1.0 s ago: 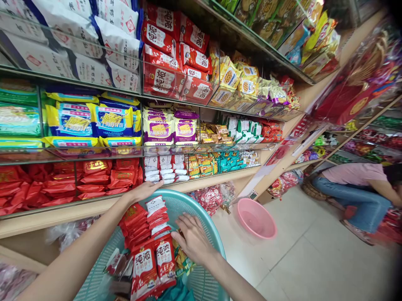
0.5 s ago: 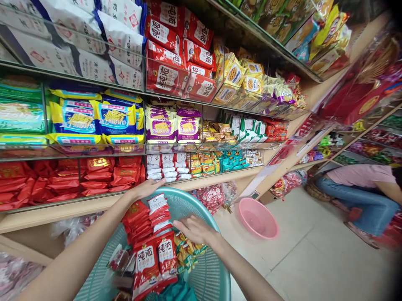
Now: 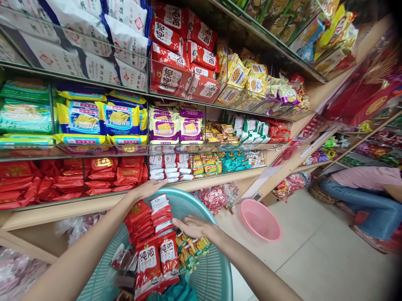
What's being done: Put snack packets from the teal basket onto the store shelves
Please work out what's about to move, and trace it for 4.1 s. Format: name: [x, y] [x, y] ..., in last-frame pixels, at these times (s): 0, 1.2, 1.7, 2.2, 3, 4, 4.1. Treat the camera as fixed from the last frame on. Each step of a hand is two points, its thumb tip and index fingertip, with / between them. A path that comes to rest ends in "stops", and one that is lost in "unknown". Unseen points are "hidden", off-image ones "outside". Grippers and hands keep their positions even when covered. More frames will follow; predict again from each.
teal plastic basket: [158, 263] [169, 269] [185, 232] [189, 213] [187, 208] stops
left hand: [168, 182]/[158, 192] [181, 188]/[170, 195] [185, 188]/[173, 194] [181, 188]/[169, 192] [179, 187]/[167, 193] stops
right hand: [173, 221]/[191, 236] [241, 275]/[240, 262] unknown

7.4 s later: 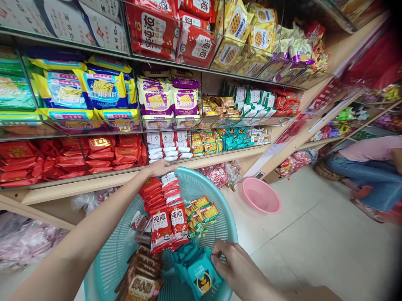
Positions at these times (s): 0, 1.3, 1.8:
right hand: [214, 255]/[215, 261] [191, 245]/[186, 254] [186, 268]/[188, 271]

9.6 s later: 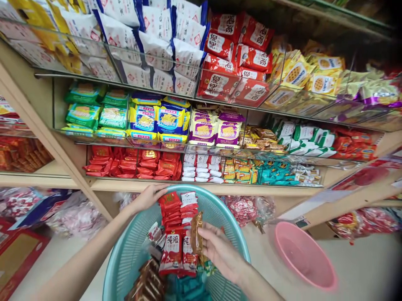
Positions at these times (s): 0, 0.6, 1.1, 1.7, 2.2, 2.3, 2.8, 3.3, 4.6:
teal plastic basket: [177, 259] [177, 261] [180, 262] [181, 268] [183, 270] stops
brown and gold snack packet: [197, 234] [194, 236] [185, 240] [175, 266] outside outside outside outside outside
right hand: [199, 229]/[194, 228] [191, 233]/[192, 227] [188, 232]/[189, 233] [177, 264]/[185, 247] outside/[175, 295] outside/[175, 295] outside/[154, 299] outside outside/[147, 294]

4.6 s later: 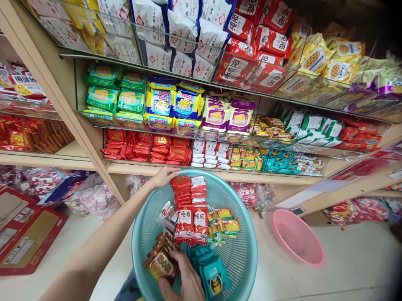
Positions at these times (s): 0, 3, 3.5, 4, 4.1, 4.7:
teal plastic basket: [195, 240] [199, 204] [194, 220] [192, 237] [193, 237] [196, 238]
brown and gold snack packet: [161, 266] hidden hidden [176, 271] [176, 271] [171, 272]
left hand: [181, 173]/[183, 170] [199, 167]/[194, 171] [198, 168]/[194, 171] [197, 170]/[193, 172] stops

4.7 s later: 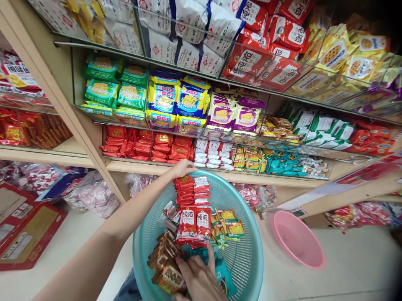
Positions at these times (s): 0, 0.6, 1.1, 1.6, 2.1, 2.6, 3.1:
teal plastic basket: [197, 241] [198, 243] [198, 243] [198, 242] [197, 242] [192, 235] [194, 209]
brown and gold snack packet: [171, 277] [167, 273] [164, 268] [162, 267] [157, 255] [155, 252] hidden
right hand: [172, 300]/[174, 259] [170, 276]/[175, 275] [172, 269]/[173, 263] [174, 263]/[171, 260] [168, 257]/[164, 254] [151, 276]/[168, 243] [214, 207]/[220, 186]

